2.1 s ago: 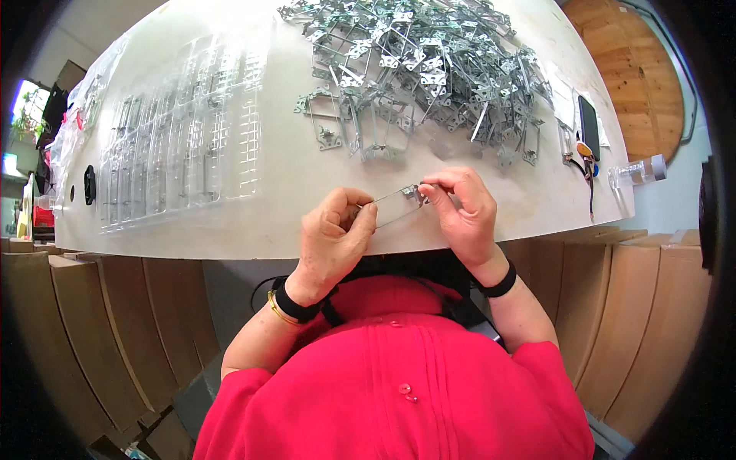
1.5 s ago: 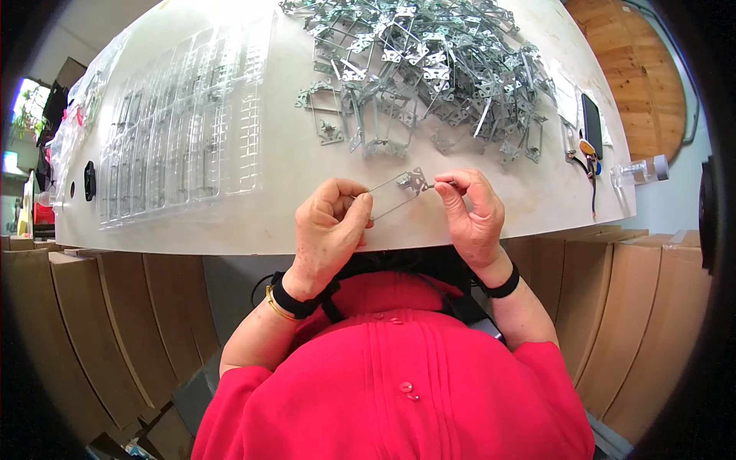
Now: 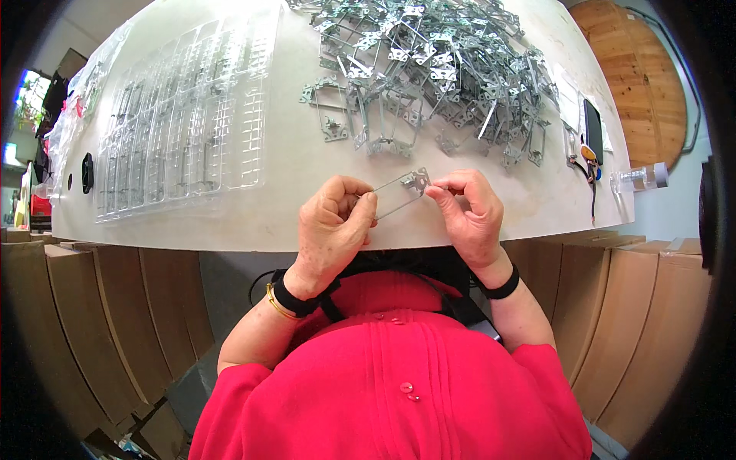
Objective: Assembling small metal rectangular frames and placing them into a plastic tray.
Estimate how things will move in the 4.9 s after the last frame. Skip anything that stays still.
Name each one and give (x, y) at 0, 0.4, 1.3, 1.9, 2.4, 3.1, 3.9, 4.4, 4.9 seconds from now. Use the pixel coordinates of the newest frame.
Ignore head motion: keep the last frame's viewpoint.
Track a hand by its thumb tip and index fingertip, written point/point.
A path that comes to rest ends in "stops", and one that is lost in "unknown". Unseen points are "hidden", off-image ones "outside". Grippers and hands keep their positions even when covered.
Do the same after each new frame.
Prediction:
rectangular metal frame: (391, 195) (391, 195) (389, 195) (394, 194) (410, 201) (401, 198) (391, 194) stops
small thin metal tool: (437, 187) (438, 185) (436, 184) (444, 182) (449, 177) (466, 171) (456, 172) (445, 181) (442, 179)
left hand: (372, 196)/(369, 193) (372, 196)/(369, 194) (372, 196)/(369, 194) (376, 194)/(372, 191) (392, 209)/(376, 199) (424, 187)/(422, 169) (364, 188)/(356, 192) (369, 192)/(355, 204) (371, 194)/(357, 204)
right hand: (429, 191)/(438, 185) (429, 189)/(437, 180) (428, 188)/(436, 181) (443, 178)/(447, 176) (446, 173)/(447, 170) (470, 165)/(466, 165) (458, 173)/(454, 161) (438, 181)/(441, 176) (435, 181)/(440, 177)

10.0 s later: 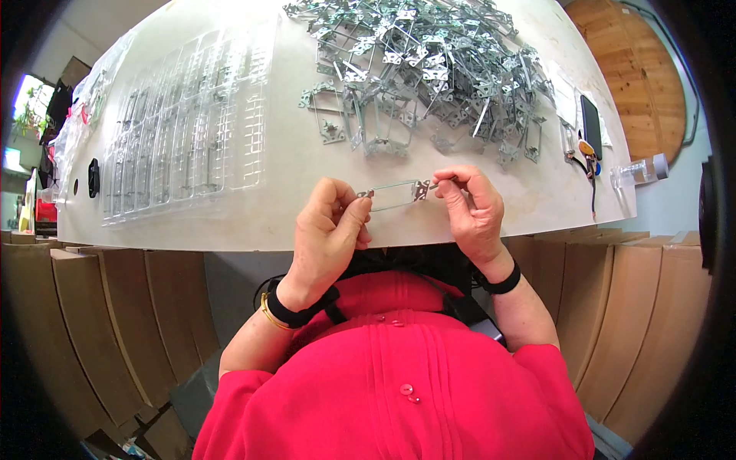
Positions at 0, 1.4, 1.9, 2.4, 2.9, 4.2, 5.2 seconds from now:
rectangular metal frame: (393, 195) (392, 200) (388, 205) (324, 196) (140, 191) hidden hidden
left hand: (365, 201)/(355, 206) (370, 210)/(365, 203) (371, 214)/(363, 213) (307, 215)/(300, 216) (128, 182)/(129, 185) (151, 111)/(151, 113) (117, 148)/(121, 133)
right hand: (439, 186)/(437, 178) (446, 178)/(443, 169) (451, 177)/(447, 170) (455, 172)/(451, 166) (457, 169)/(454, 164) (451, 170)/(449, 167) (452, 172)/(449, 167)

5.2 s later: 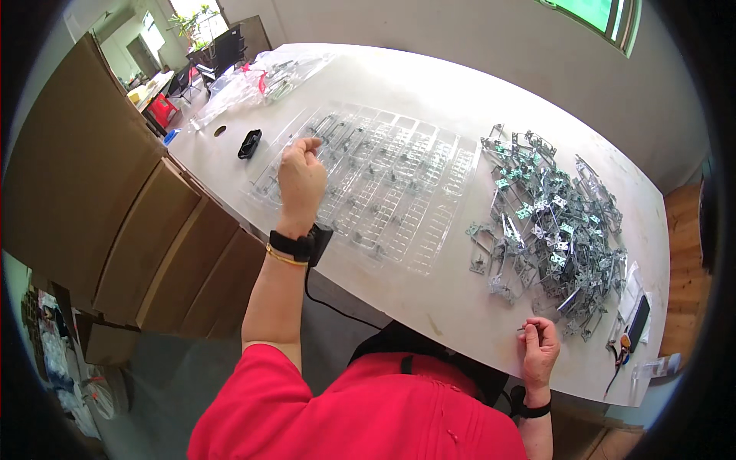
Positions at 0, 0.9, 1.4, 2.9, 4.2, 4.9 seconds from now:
left hand: (308, 153)/(318, 144) (472, 303)/(477, 297) (474, 303)/(478, 297) (466, 304)/(470, 300) (475, 308)/(486, 285) (466, 269)/(472, 250)
right hand: (529, 325)/(529, 321) (529, 321)/(528, 316) (525, 319)/(524, 314) (515, 326)/(519, 319) (510, 336)/(514, 330) (509, 335)/(512, 329)

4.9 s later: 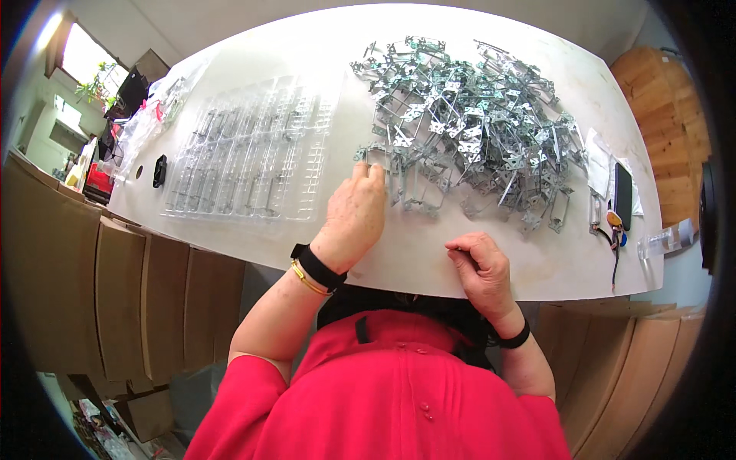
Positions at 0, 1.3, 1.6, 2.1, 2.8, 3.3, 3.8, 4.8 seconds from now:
small thin metal tool: (453, 248) (455, 248) (455, 248) (458, 245) (462, 246) (469, 244) (466, 241) (459, 244)
rectangular metal frame: (375, 162) (379, 235) (378, 243) (411, 259) (411, 242) (417, 251) stops
left hand: (375, 198)/(374, 176) (365, 272)/(374, 256) (381, 283)/(375, 250) (401, 301)/(408, 274) (390, 249)/(391, 234) (396, 266)/(395, 239) stops
right hand: (454, 253)/(452, 246) (457, 252)/(456, 244) (457, 252)/(455, 244) (456, 252)/(454, 241) (459, 251)/(460, 242) (466, 246)/(466, 240) (464, 243)/(463, 235) (455, 245)/(460, 240)

